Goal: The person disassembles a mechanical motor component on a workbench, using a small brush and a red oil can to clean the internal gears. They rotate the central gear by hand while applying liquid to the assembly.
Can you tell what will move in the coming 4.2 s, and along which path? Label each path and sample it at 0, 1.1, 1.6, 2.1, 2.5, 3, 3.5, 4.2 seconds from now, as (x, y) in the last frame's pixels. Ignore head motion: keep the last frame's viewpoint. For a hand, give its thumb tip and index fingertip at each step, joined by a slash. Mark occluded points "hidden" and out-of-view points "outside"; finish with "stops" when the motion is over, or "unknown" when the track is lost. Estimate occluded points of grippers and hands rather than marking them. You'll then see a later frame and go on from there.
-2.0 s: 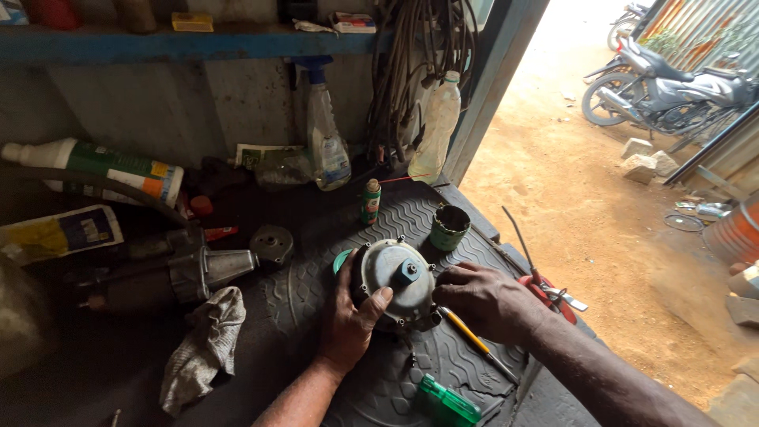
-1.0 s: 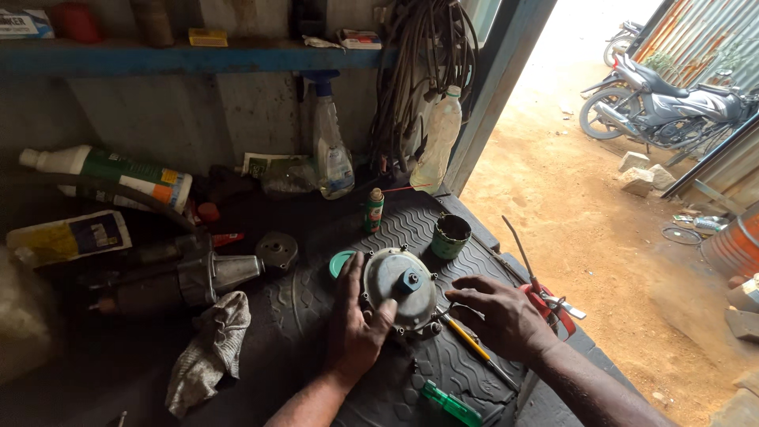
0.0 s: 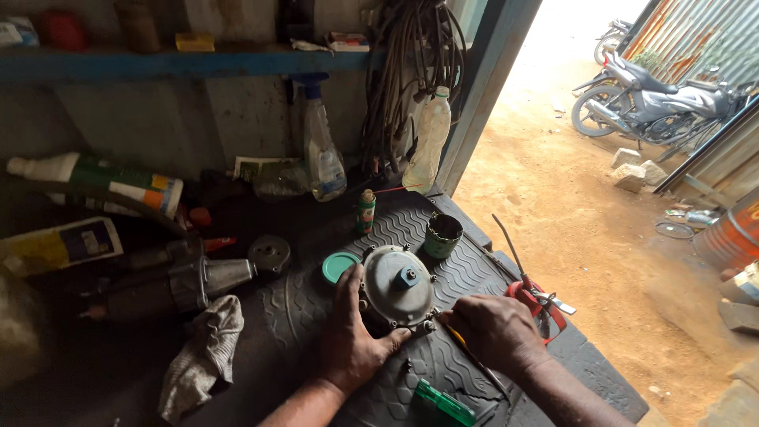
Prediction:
round gray metal motor housing: (397, 287) (403, 292) (399, 296) (394, 301) stops
small dark hex key: (442, 313) (442, 315) (440, 319) (436, 302) (434, 289) (430, 273) stops
left hand: (406, 332)/(357, 265) (412, 350)/(376, 306) (383, 326)/(350, 296) (369, 293)/(353, 267) (367, 292)/(354, 269) stops
right hand: (442, 319)/(463, 323) (447, 309)/(471, 323) (449, 318)/(451, 312) (454, 299)/(455, 294) (443, 273)/(438, 264) (438, 277)/(433, 267) (439, 276)/(439, 271) (434, 281)/(437, 265)

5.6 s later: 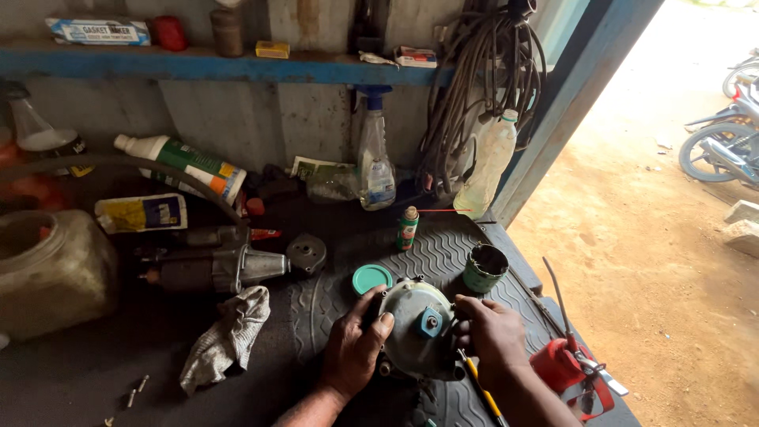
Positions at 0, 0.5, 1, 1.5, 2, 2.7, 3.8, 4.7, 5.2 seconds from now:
left hand: (386, 317)/(385, 287) (392, 317)/(384, 283) (401, 331)/(386, 282) (401, 331)/(387, 282) (399, 330)/(384, 282) (397, 326)/(385, 281) (395, 326)/(390, 285) (399, 328)/(392, 288) (393, 323)/(390, 285)
right hand: (460, 298)/(456, 309) (476, 300)/(472, 315) (474, 308)/(475, 299) (469, 312)/(469, 305) (475, 311)/(457, 302) (461, 308)/(475, 318) (468, 318)/(467, 310) (466, 317)/(464, 310) (476, 319)/(487, 320)

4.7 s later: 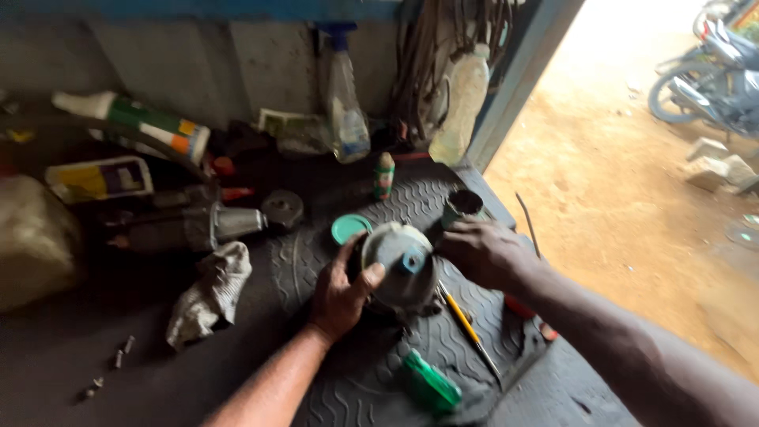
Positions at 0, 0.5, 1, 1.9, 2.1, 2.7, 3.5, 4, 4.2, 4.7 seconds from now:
small dark hex key: (444, 256) (445, 258) (442, 258) (436, 257) (438, 257) (445, 262) (454, 268) (438, 255) stops
right hand: (443, 259)/(441, 253) (453, 261)/(463, 261) (442, 264)/(450, 265) (445, 262)/(450, 254) (452, 263)/(445, 250) (436, 257)/(437, 254) (461, 272)/(456, 257) (446, 257)/(448, 250) (447, 257)/(447, 250) (449, 261)/(439, 248)

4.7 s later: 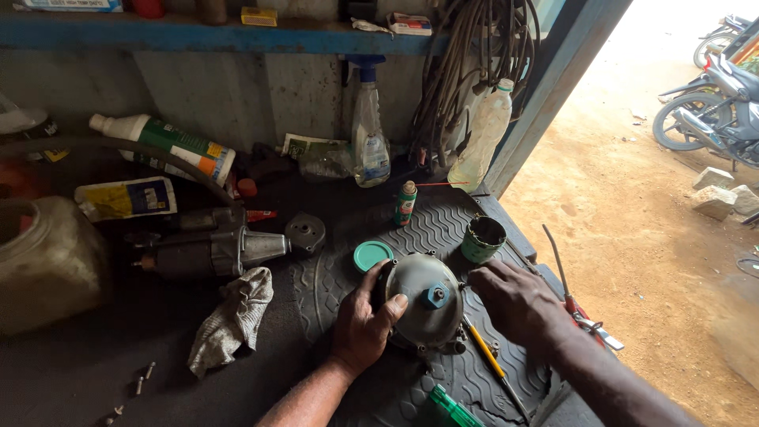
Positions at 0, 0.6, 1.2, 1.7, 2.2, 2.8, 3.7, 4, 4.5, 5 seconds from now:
small dark hex key: (466, 283) (468, 284) (470, 285) (466, 286) hidden hidden (436, 253) (436, 254) hidden hidden
right hand: (481, 290)/(470, 277) (478, 290)/(465, 278) (471, 290)/(485, 291) (468, 284)/(484, 302) (462, 260)/(464, 253) (443, 255)/(447, 249) (445, 255)/(450, 248) (437, 255)/(454, 261) (445, 244)/(453, 246) (439, 255)/(442, 250)

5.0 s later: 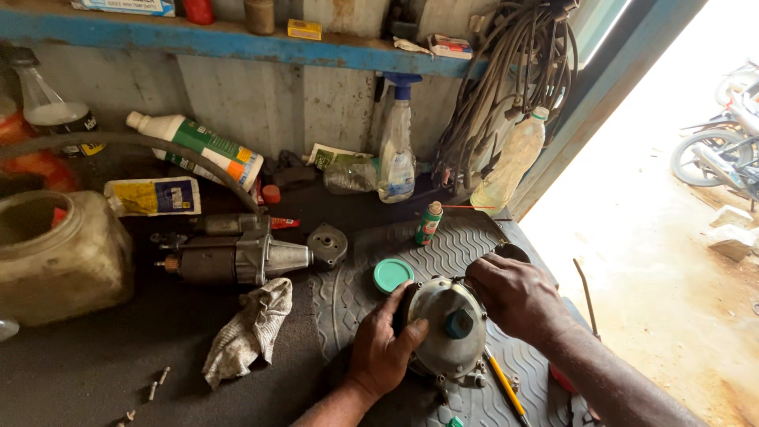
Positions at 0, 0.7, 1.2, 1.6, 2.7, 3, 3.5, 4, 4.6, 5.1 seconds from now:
small dark hex key: hidden hidden (471, 287) (462, 278) (498, 305) (470, 280) (464, 278) stops
right hand: (468, 284)/(472, 279) (470, 292)/(468, 280) (483, 283)/(487, 281) (477, 267)/(476, 267) (508, 280)/(502, 281) (480, 286)/(479, 282) (470, 282)/(471, 278) (472, 292)/(464, 278) (466, 298)/(458, 280) (476, 278)/(481, 275)

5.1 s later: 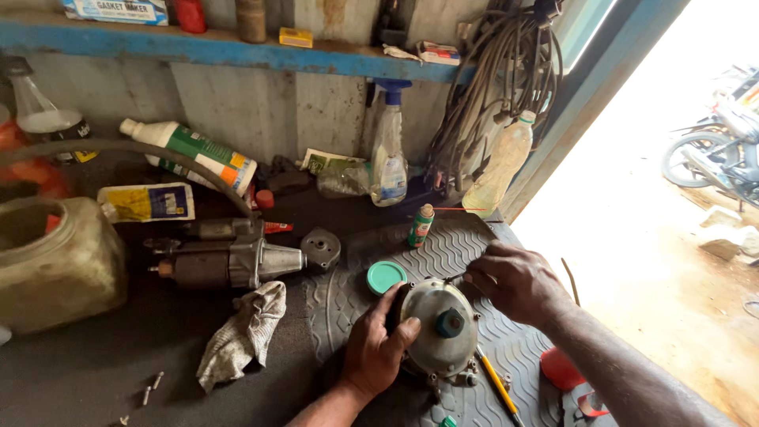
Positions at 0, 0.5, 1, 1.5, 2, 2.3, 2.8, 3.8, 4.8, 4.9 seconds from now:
right hand: (469, 277)/(474, 274) (461, 284)/(465, 289) (456, 274)/(463, 282) (467, 283)/(472, 280) (458, 286)/(464, 280) (458, 285)/(459, 278) (461, 282)/(463, 271) (464, 275)/(466, 276) (462, 289)/(459, 282) (455, 286)/(458, 279)

